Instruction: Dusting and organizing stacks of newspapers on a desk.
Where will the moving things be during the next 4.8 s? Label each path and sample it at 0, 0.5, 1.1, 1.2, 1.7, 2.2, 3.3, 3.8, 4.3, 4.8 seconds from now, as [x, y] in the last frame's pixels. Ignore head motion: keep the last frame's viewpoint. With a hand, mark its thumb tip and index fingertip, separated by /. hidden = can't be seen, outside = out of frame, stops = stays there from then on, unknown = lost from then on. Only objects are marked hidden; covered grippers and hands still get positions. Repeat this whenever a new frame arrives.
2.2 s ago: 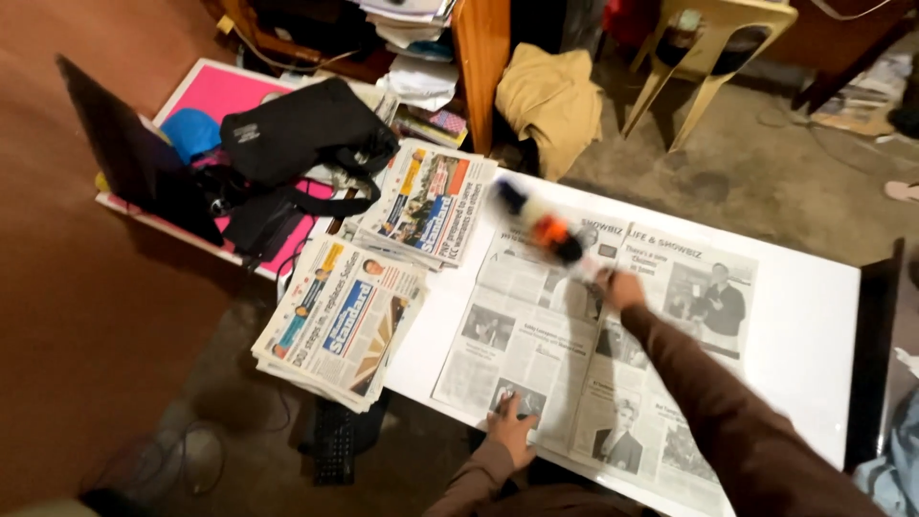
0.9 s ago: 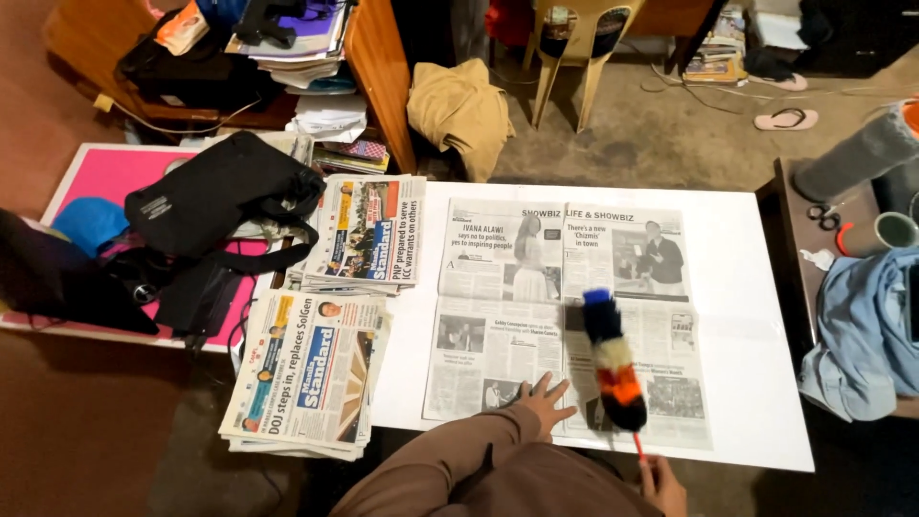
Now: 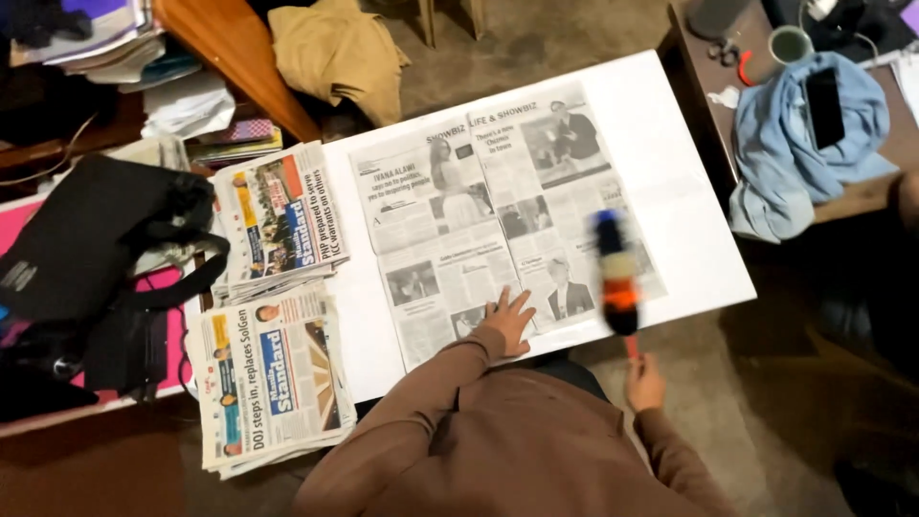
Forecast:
multicolored duster with red handle: [619, 293] [638, 265] [551, 215] [565, 191] [579, 107] [555, 105] [671, 183] [671, 183] [671, 183] [671, 191]
newspaper with 'SolGen declines' headline: [498, 223] [498, 223] [498, 223] [498, 223] [498, 223] [498, 223] [498, 223] [496, 230] [458, 236] [438, 252]
left hand: [526, 345]/[533, 311] [531, 349]/[536, 314] [555, 324]/[543, 297] [559, 319]/[546, 294] [568, 315]/[552, 294] [567, 315]/[549, 293] [580, 318]/[590, 286] [591, 248]/[557, 243] [449, 285]/[438, 285] [396, 329]/[390, 329]
right hand: [634, 358]/[637, 356] [647, 329]/[650, 326] [606, 252]/[605, 247] [613, 233]/[613, 229] [602, 156]/[604, 154] [588, 154]/[589, 152] [636, 265]/[656, 245] [574, 274]/[578, 266] [618, 235]/[635, 220] [671, 236]/[684, 234]

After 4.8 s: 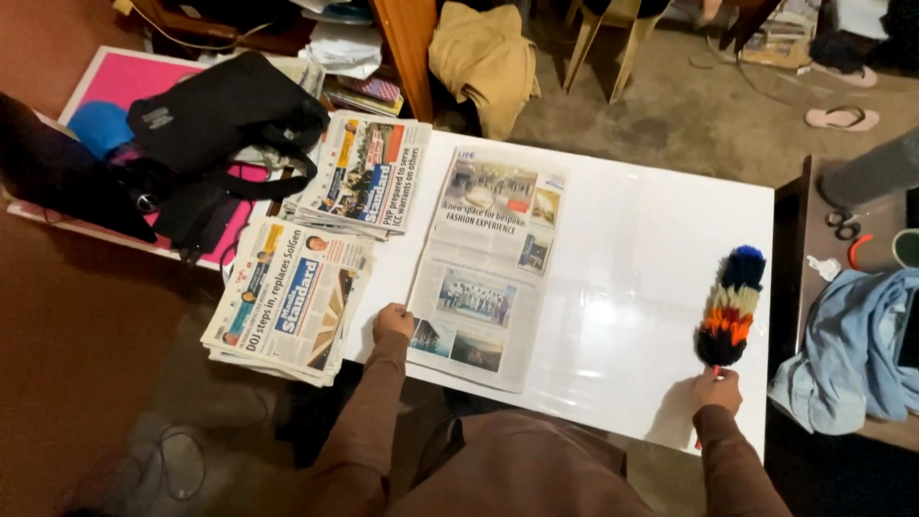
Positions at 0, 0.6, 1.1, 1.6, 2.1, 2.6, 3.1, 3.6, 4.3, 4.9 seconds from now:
multicolored duster with red handle: [727, 325] [514, 351] [554, 301] [533, 346] [534, 301] [515, 312] [505, 280] [536, 225] [526, 162] [517, 369]
left hand: [411, 313]/[406, 310] [423, 348]/[399, 324] [507, 387]/[521, 354] [520, 406]/[538, 379] [525, 411]/[534, 388] [510, 420]/[524, 391] [493, 414]/[504, 372] [486, 417]/[505, 366] [481, 417]/[504, 371] [477, 400]/[490, 385]
right hand: [706, 366]/[719, 371] [559, 368]/[560, 362] [581, 344]/[581, 348] [578, 368]/[578, 363] [577, 331]/[578, 326] [561, 323]/[563, 322] [548, 307]/[547, 301] [573, 246]/[576, 245] [555, 194]/[560, 199] [567, 383]/[568, 382]

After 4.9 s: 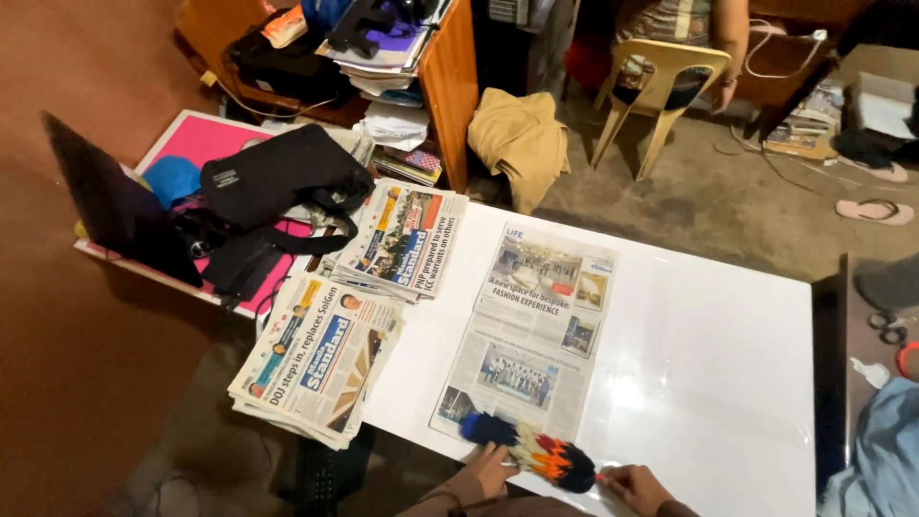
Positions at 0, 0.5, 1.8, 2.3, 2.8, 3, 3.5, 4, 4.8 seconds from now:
multicolored duster with red handle: [549, 458] [600, 326] [560, 458] [555, 469] [592, 374] [625, 322] [558, 307] [600, 286] [669, 409]
newspaper with 'SolGen declines' headline: [528, 342] [528, 342] [528, 342] [528, 342] [528, 342] [528, 342] [528, 342] [528, 342] [570, 350]
left hand: [505, 489]/[520, 472] [502, 491]/[517, 481] [487, 450]/[492, 439] [494, 446]/[499, 419] [479, 453]/[499, 432] [478, 450]/[497, 433] [488, 462]/[491, 442] [496, 439]/[494, 411] [502, 363]/[498, 332]
right hand: [603, 481]/[603, 480] [642, 359]/[647, 358] [609, 494]/[614, 503] [595, 516]/outside [633, 410]/[636, 414] [648, 364]/[653, 368] [586, 340]/[590, 340] [608, 330]/[613, 341] [608, 452]/[625, 458]

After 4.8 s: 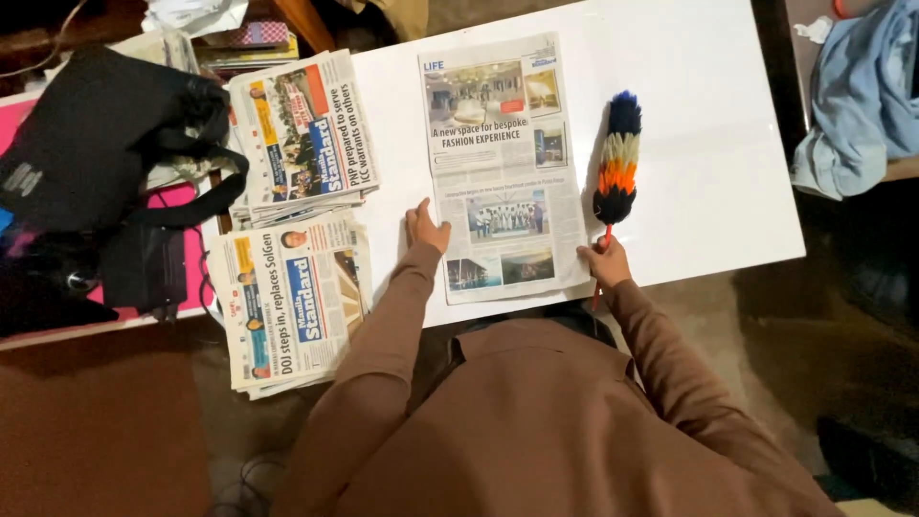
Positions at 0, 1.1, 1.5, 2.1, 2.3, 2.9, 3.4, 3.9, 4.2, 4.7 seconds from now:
multicolored duster with red handle: [617, 178] [620, 154] [614, 158] [638, 63] [533, 81] [625, 158] [616, 177] [608, 181] [599, 184] [616, 182]
newspaper with 'SolGen declines' headline: [503, 178] [511, 185] [510, 203] [520, 171] [482, 152] [496, 213] [508, 214] [314, 125] [272, 149] [265, 150]
left hand: [447, 227]/[426, 199] [464, 217]/[437, 218] [465, 243]/[450, 241] [471, 225]/[444, 198] [537, 265]/[511, 202] [457, 265]/[451, 257] [450, 262]/[449, 244] [339, 208]/[317, 193] [306, 195]/[289, 189] [321, 294]/[269, 290]
right hand: [579, 249]/[595, 245] [593, 220]/[605, 227] [587, 234]/[602, 228] [581, 190]/[606, 175] [519, 212]/[533, 197] [648, 212]/[644, 212] [627, 241]/[623, 240] [611, 245]/[607, 245] [605, 249]/[602, 247] [625, 238]/[627, 242]

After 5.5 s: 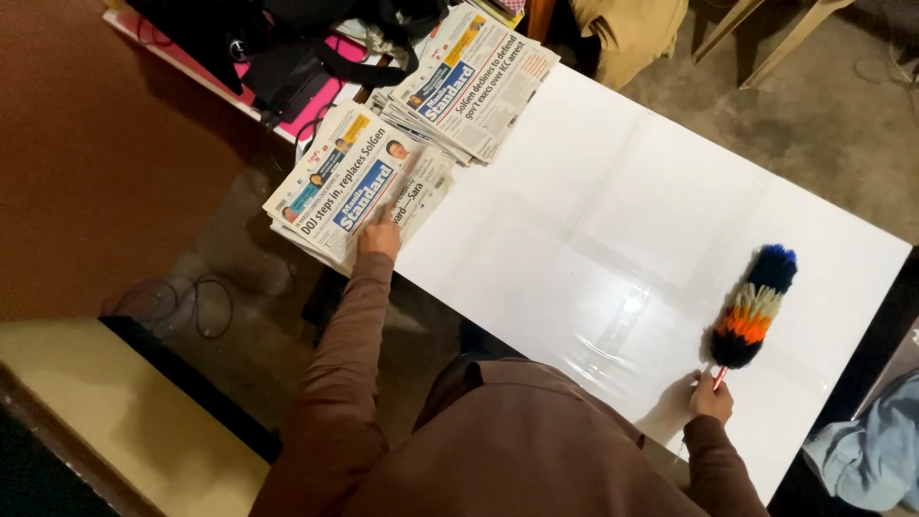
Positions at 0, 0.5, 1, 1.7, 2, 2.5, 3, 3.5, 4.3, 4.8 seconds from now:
multicolored duster with red handle: [744, 325] [754, 335] [754, 341] [759, 344] [820, 376] [834, 431] [656, 342] [724, 302] [795, 350] outside
newspaper with 'DOJ steps in' headline: [349, 184] [353, 193] [357, 198] [372, 159] [507, 68] [636, 301] [637, 296] [621, 294] [633, 294] [676, 324]
left hand: [392, 223]/[389, 203] [393, 221]/[389, 221] [406, 239]/[395, 225] [401, 173]/[394, 173] [555, 163]/[555, 157] [638, 360]/[648, 343] [589, 326]/[584, 287] [590, 291]/[586, 273] [613, 238]/[611, 236] [651, 272]/[654, 268]
right hand: [706, 369]/[699, 376] [725, 381]/[712, 387] [721, 391]/[705, 394] [718, 396]/[704, 397] [761, 419]/[747, 414] [781, 484]/[760, 471] [703, 393]/[702, 397] [690, 361]/[695, 369] [720, 391]/[728, 409] [781, 364]/[793, 362]

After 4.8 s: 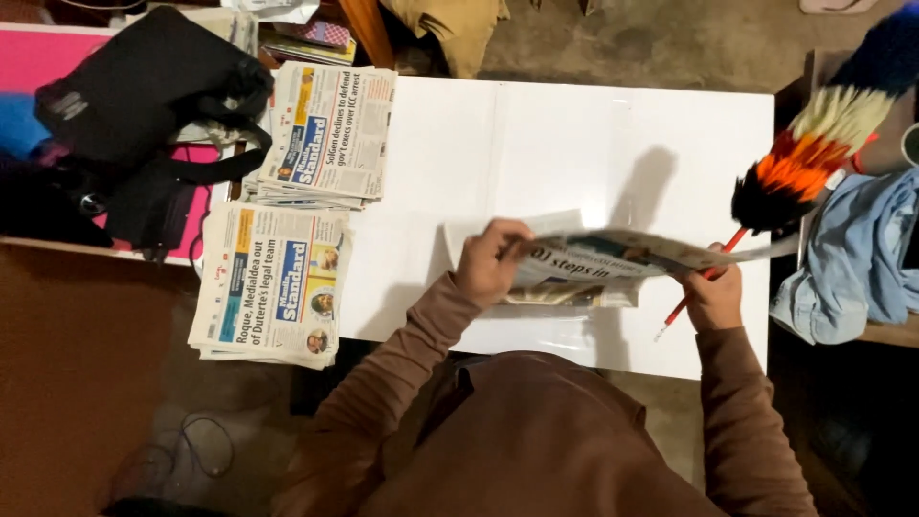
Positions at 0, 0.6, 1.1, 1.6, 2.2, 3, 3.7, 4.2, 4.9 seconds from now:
multicolored duster with red handle: [797, 165] [884, 171] [711, 236] [559, 263] [480, 206] [551, 239] [559, 256] [644, 206] [556, 244]
newspaper with 'DOJ steps in' headline: [596, 263] [631, 187] [545, 228] [522, 231] stops
left hand: [526, 241]/[527, 237] [475, 237]/[471, 219] [489, 277]/[487, 241] [494, 306]/[500, 279] [431, 340]/[436, 314] [428, 342]/[434, 314] [499, 318]/[504, 286] [539, 334]/[546, 285] [526, 323]/[542, 278]
right hand: [682, 267]/[691, 260] [731, 211]/[758, 224] [639, 269]/[646, 271] [597, 312]/[600, 313] [531, 235]/[534, 232] [591, 277]/[594, 276] [623, 290]/[623, 284] [670, 264]/[670, 264] [613, 276]/[610, 270]

